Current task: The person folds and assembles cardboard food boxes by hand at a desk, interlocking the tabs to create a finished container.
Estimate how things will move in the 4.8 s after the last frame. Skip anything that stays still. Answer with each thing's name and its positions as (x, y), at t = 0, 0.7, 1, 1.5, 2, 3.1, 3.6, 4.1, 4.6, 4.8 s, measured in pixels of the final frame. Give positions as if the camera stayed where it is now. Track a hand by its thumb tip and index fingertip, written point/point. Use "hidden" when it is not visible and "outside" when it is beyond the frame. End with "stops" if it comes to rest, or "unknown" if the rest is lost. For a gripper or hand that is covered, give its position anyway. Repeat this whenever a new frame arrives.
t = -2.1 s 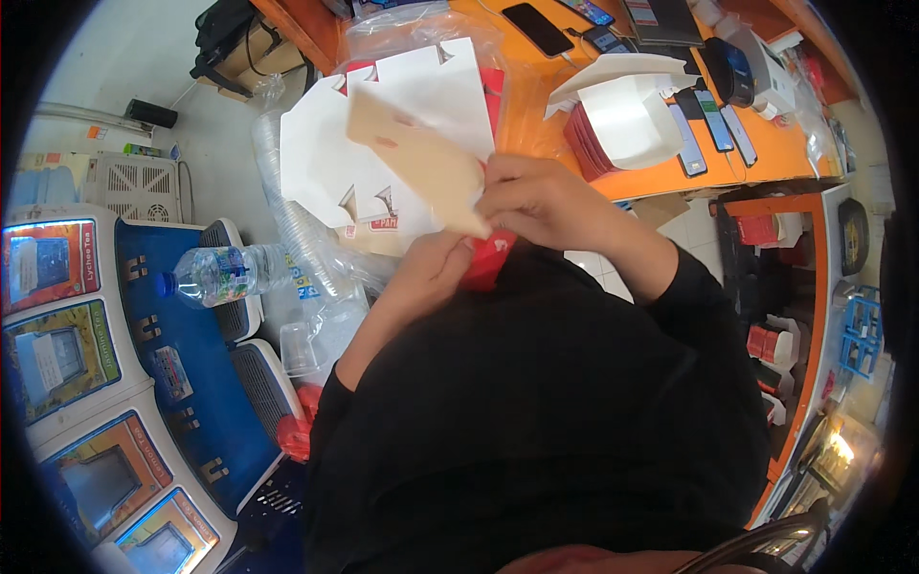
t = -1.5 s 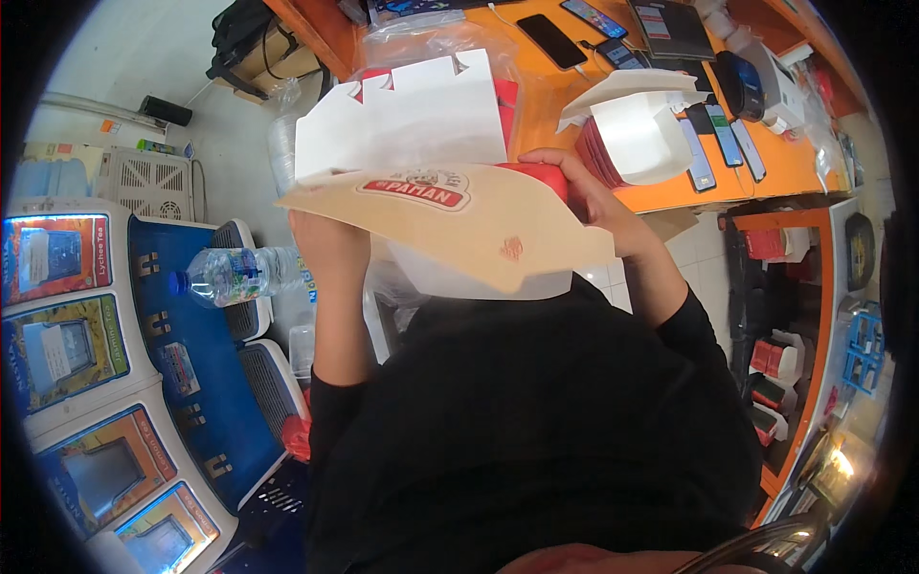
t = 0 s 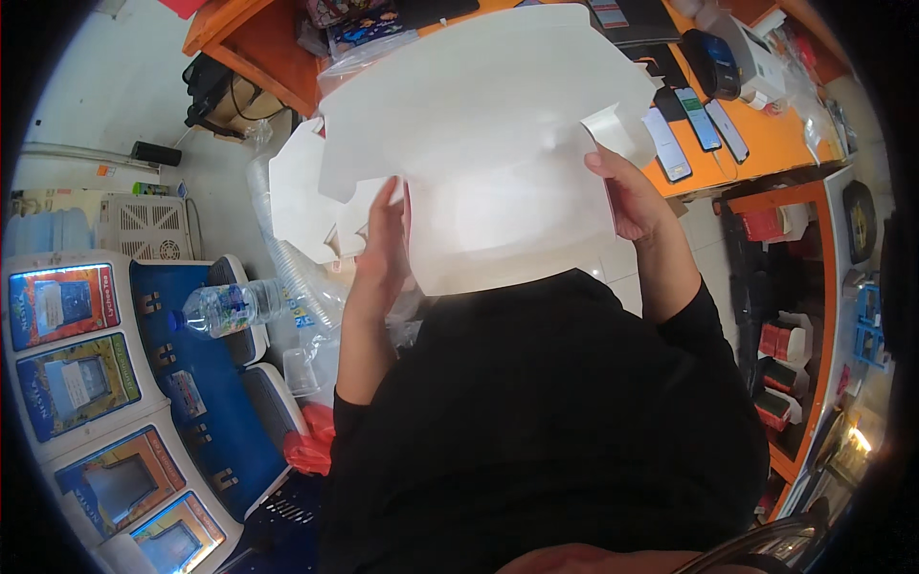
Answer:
red and white cardboard food box: (495, 194) (569, 135) (614, 126) (617, 117) (598, 120) (602, 111) (595, 120) stops
red and white cardboard food box: (304, 194) (304, 194) (304, 194) (304, 194) (304, 194) (304, 194) (376, 159) (334, 187) (290, 200) (285, 201)
left hand: (396, 256)/(398, 180) (563, 239)/(444, 118) (616, 208)/(561, 114) (562, 194)/(566, 175) (572, 196)/(574, 184) (532, 217)/(536, 198) (381, 218)/(381, 209) (374, 210)/(378, 214) (363, 224)/(365, 225) (368, 257)/(376, 253)
right hand: (586, 154)/(550, 139) (665, 179)/(664, 97) (597, 198)/(607, 167) (608, 179)/(608, 178) (584, 169)/(587, 171) (579, 176)/(577, 152) (525, 210)/(510, 191) (406, 192)/(406, 184) (409, 122)/(435, 81) (443, 68)/(438, 63)

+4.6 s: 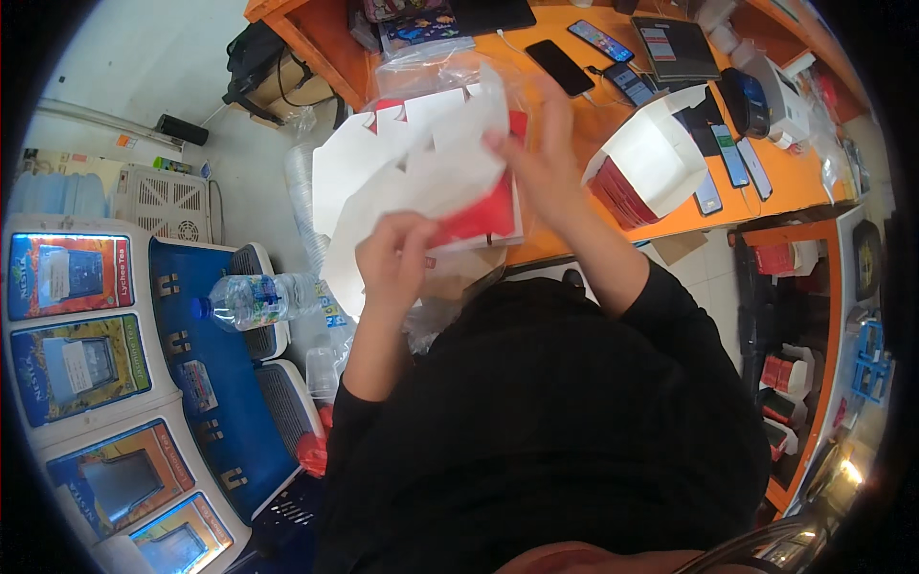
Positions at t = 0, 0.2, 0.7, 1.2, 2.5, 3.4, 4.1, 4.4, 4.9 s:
red and white cardboard food box: (424, 194) (434, 187) (363, 192) (382, 195) (455, 218) (473, 275) (472, 288) (487, 272) (496, 276)
left hand: (429, 230)/(432, 231) (432, 264)/(441, 260) (378, 207)/(396, 182) (441, 229)/(448, 201) (469, 270)/(470, 267) (401, 277)/(401, 267) (427, 281)/(417, 265) (425, 264)/(416, 261) (424, 280)/(416, 282)
right hand: (489, 132)/(515, 94) (529, 83)/(514, 77) (478, 271)/(458, 234) (476, 228)/(460, 180) (497, 252)/(501, 224) (542, 290)/(537, 204) (524, 297)/(526, 226) (525, 267)/(532, 212) (533, 268)/(541, 207)

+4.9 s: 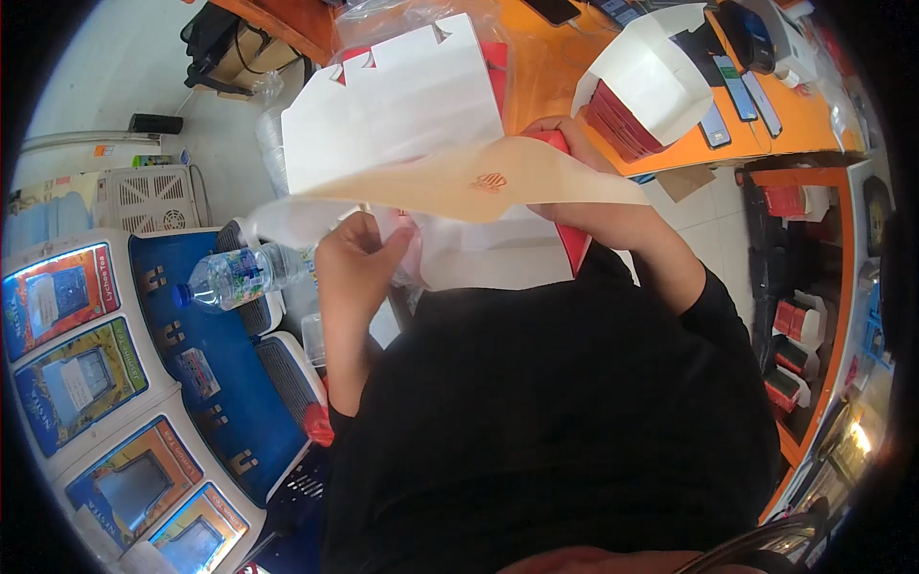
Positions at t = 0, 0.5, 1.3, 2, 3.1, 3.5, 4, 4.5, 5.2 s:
red and white cardboard food box: (481, 215) (482, 208) (452, 163) (407, 148) (408, 99) (492, 44) (785, 77) (670, 60) (664, 73)
left hand: (405, 227)/(399, 230) (389, 207)/(403, 200) (446, 275)/(348, 177) (402, 202)/(342, 129) (407, 165)/(333, 119) (495, 148)/(392, 87) (644, 155)/(653, 122) (624, 144)/(626, 133) (623, 153)/(634, 146)
right hand: (524, 203)/(529, 135) (542, 181)/(526, 128) (564, 111)/(530, 124) (419, 171)/(404, 152) (412, 152)/(399, 128) (456, 176)/(456, 148) (757, 93)/(747, 82) (639, 109)/(635, 106) (622, 110)/(623, 116)

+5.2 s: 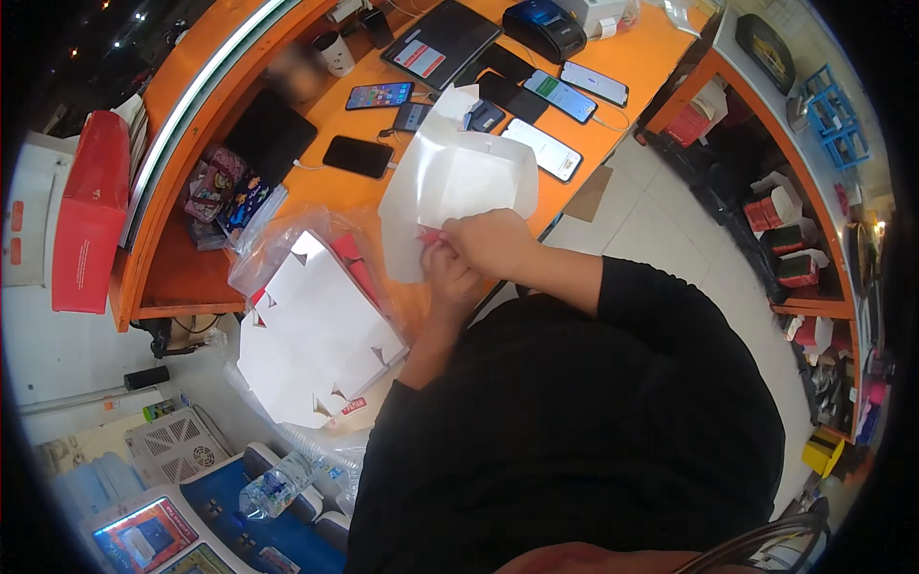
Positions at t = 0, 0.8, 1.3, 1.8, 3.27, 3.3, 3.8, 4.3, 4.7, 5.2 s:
red and white cardboard food box: (462, 184) (444, 181) stops
red and white cardboard food box: (319, 330) (319, 330) (319, 330) (319, 330) (324, 388) (324, 387) (296, 351) (288, 372) (299, 364) (347, 343)
stack of nested red food boxes: (467, 208) (447, 217) (446, 217) (453, 221) stops
left hand: (482, 266)/(485, 256) (491, 249)/(426, 228) (471, 250)/(415, 232) (447, 309)/(408, 273) (311, 400)/(318, 397) (311, 401)/(318, 398) (274, 433)/(286, 400) (292, 416)/(292, 392) (307, 412)/(307, 386) (352, 397)/(357, 384)
right hand: (451, 243)/(459, 240) (520, 189)/(509, 142) (508, 169)/(499, 160) (538, 148)/(531, 134) (328, 398)/(317, 396) (328, 400)/(312, 397) (321, 350)/(295, 341) (346, 433)/(311, 428) (331, 396)/(297, 379) (349, 378)/(343, 374)

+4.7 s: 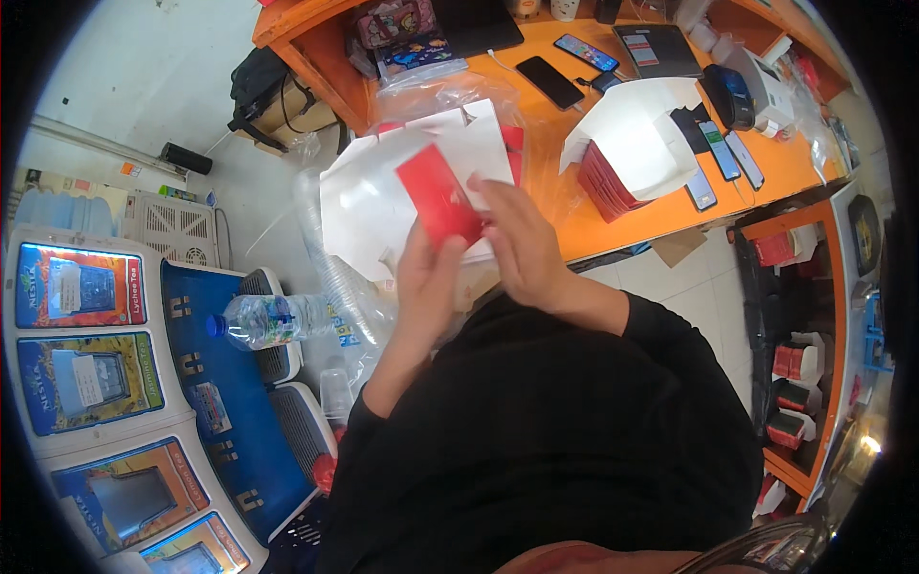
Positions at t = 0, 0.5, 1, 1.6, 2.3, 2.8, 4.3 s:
red and white cardboard food box: (416, 198) (460, 215) (438, 211) (480, 269) (491, 284) (504, 265) (674, 138)
left hand: (437, 230)/(450, 207) (461, 258)/(467, 251) (461, 247)/(461, 238) (400, 252)/(399, 252) (440, 276)/(430, 266) (439, 270)/(444, 272) (684, 223)/(634, 119)
right hand: (485, 226)/(468, 184) (485, 231)/(484, 224) (477, 226)/(486, 187) (536, 275)/(534, 205) (535, 292)/(543, 224) (554, 256)/(554, 209) (651, 219)/(658, 178)

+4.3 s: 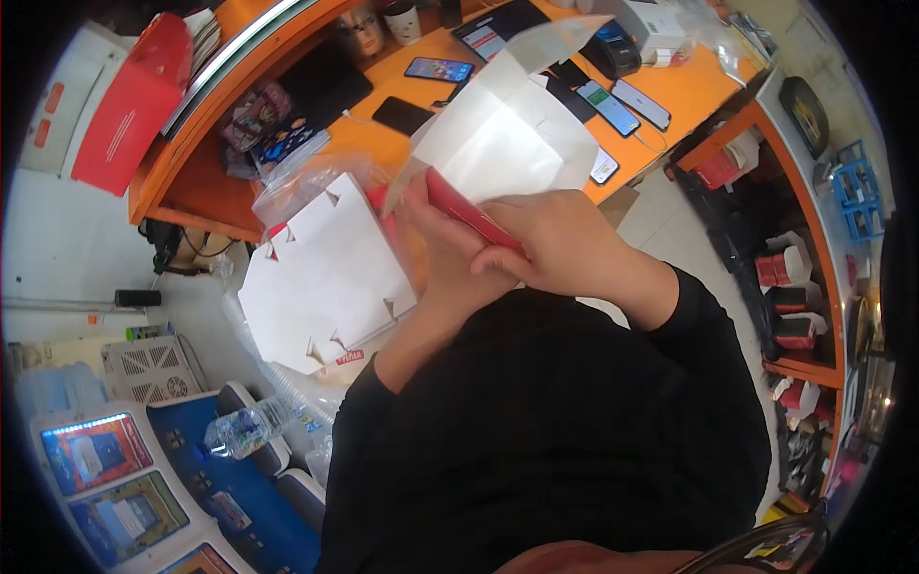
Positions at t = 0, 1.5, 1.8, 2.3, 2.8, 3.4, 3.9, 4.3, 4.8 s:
left hand: (542, 242)/(428, 172) (496, 231)/(494, 225) (495, 236)/(492, 227) (412, 311)/(410, 288) (353, 307)/(353, 304) (376, 337)/(372, 324) (362, 325)/(364, 320) (362, 330)/(364, 321) (355, 316)/(354, 314)
right hand: (487, 266)/(489, 212) (491, 205)/(499, 207) (471, 216)/(490, 220) (490, 292)/(483, 281) (448, 304)/(437, 302) (391, 322)/(389, 312) (384, 320)/(382, 311) (376, 323)/(384, 312) (375, 316)/(365, 291)

